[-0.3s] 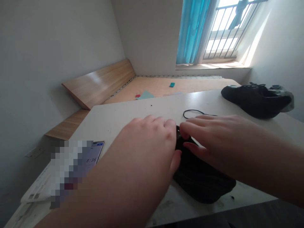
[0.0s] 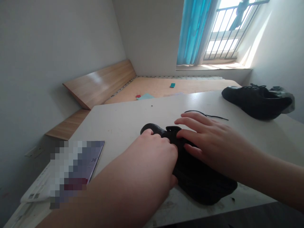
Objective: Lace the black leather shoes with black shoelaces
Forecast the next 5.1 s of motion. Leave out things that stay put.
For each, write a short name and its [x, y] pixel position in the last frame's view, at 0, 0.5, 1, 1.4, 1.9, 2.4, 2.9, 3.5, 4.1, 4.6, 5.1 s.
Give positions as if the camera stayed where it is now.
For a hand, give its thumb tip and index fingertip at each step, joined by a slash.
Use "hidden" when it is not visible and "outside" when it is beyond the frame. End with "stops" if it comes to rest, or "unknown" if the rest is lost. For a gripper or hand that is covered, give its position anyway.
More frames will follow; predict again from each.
black leather shoe: [190, 165] [181, 172] [180, 173] [180, 171] [175, 169] [175, 169] [175, 169] [175, 169] [175, 169] [175, 169] [178, 166]
black shoelace: [203, 115] [203, 115] [203, 115] [197, 118] [167, 113] [158, 89] [161, 115] [161, 116] [158, 116] [150, 117] [145, 117]
left hand: [176, 171]/[171, 165] [154, 143]/[160, 151] [172, 152]/[175, 160] [172, 154]/[179, 157] [160, 113]/[159, 116] [111, 72]/[111, 78] [137, 112]/[142, 106] [145, 133]/[142, 120] [140, 152]/[147, 154] [139, 140]/[141, 144] [145, 136]/[147, 140]
right hand: [187, 141]/[182, 140] [187, 154]/[187, 160] [198, 136]/[195, 139] [199, 121]/[200, 119] [166, 109]/[169, 114] [188, 100]/[187, 104] [189, 106]/[185, 102] [187, 127]/[194, 127] [191, 139]/[192, 141] [180, 137]/[176, 136] [180, 137]/[173, 139]

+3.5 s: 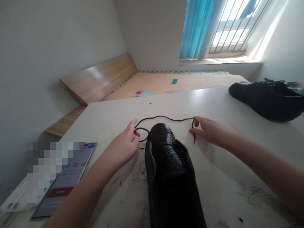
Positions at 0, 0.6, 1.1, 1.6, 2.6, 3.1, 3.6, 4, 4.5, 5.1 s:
black leather shoe: [172, 175] [172, 175] [172, 175] [176, 174] [181, 177] [178, 177] [172, 176] stops
black shoelace: [159, 117] [154, 117] [144, 118] [138, 119] [131, 127] [138, 126] stops
left hand: [140, 135]/[137, 120] [133, 158]/[141, 159] [133, 143]/[136, 147] [140, 139]/[142, 144] [149, 145]/[148, 144] [153, 141]/[159, 146] [143, 147]/[150, 150] [144, 154]/[149, 156] [146, 154]/[148, 153] [145, 152]/[149, 152]
right hand: [188, 129]/[196, 129] [192, 143]/[193, 145] [179, 143]/[174, 141] [179, 144]/[171, 145] [188, 143]/[179, 147] [186, 145]/[177, 147] [179, 144]/[182, 150] [177, 133]/[173, 139] [141, 109]/[125, 106] [155, 151]/[159, 156]

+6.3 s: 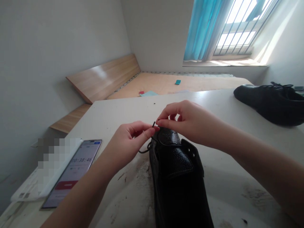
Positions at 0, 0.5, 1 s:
black shoelace: [149, 146] [148, 147] [149, 126]
left hand: [158, 129]/[158, 135] [154, 127]/[154, 134] [146, 134]/[151, 128]
right hand: [159, 123]/[158, 128] [150, 119]/[149, 123] [154, 108]/[157, 115]

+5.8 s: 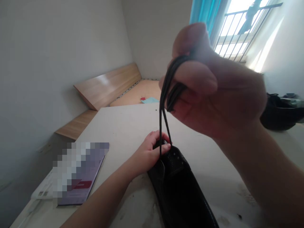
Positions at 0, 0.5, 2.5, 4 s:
black leather shoe: hidden [176, 178] [173, 173] [174, 172]
black shoelace: [162, 108] [170, 100] [163, 146] [165, 146]
right hand: [186, 42]/[190, 58] [176, 67]/[178, 74] [184, 148]/[181, 149] [183, 153]/[172, 150]

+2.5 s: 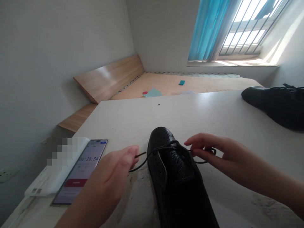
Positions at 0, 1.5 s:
right hand: [193, 150]/[188, 150] [192, 156]/[177, 151]

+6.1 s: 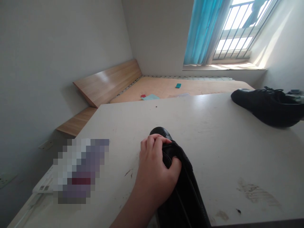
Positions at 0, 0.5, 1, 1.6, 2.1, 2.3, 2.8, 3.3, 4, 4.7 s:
black leather shoe: [178, 177] [177, 179] [178, 183] [177, 175] [174, 173] [174, 173] [174, 173] [174, 173] [174, 172] [176, 172]
black shoelace: hidden hidden [194, 111] [184, 102] [165, 144] [163, 148] [166, 147] stops
left hand: [170, 156]/[171, 146] [166, 146]/[171, 145] [185, 146]/[194, 138] [183, 128]/[188, 140] [101, 113]/[102, 126] [93, 131]/[97, 141] [137, 166]/[143, 170] [154, 163]/[156, 174] [165, 162]/[160, 169] [148, 166]/[155, 160]

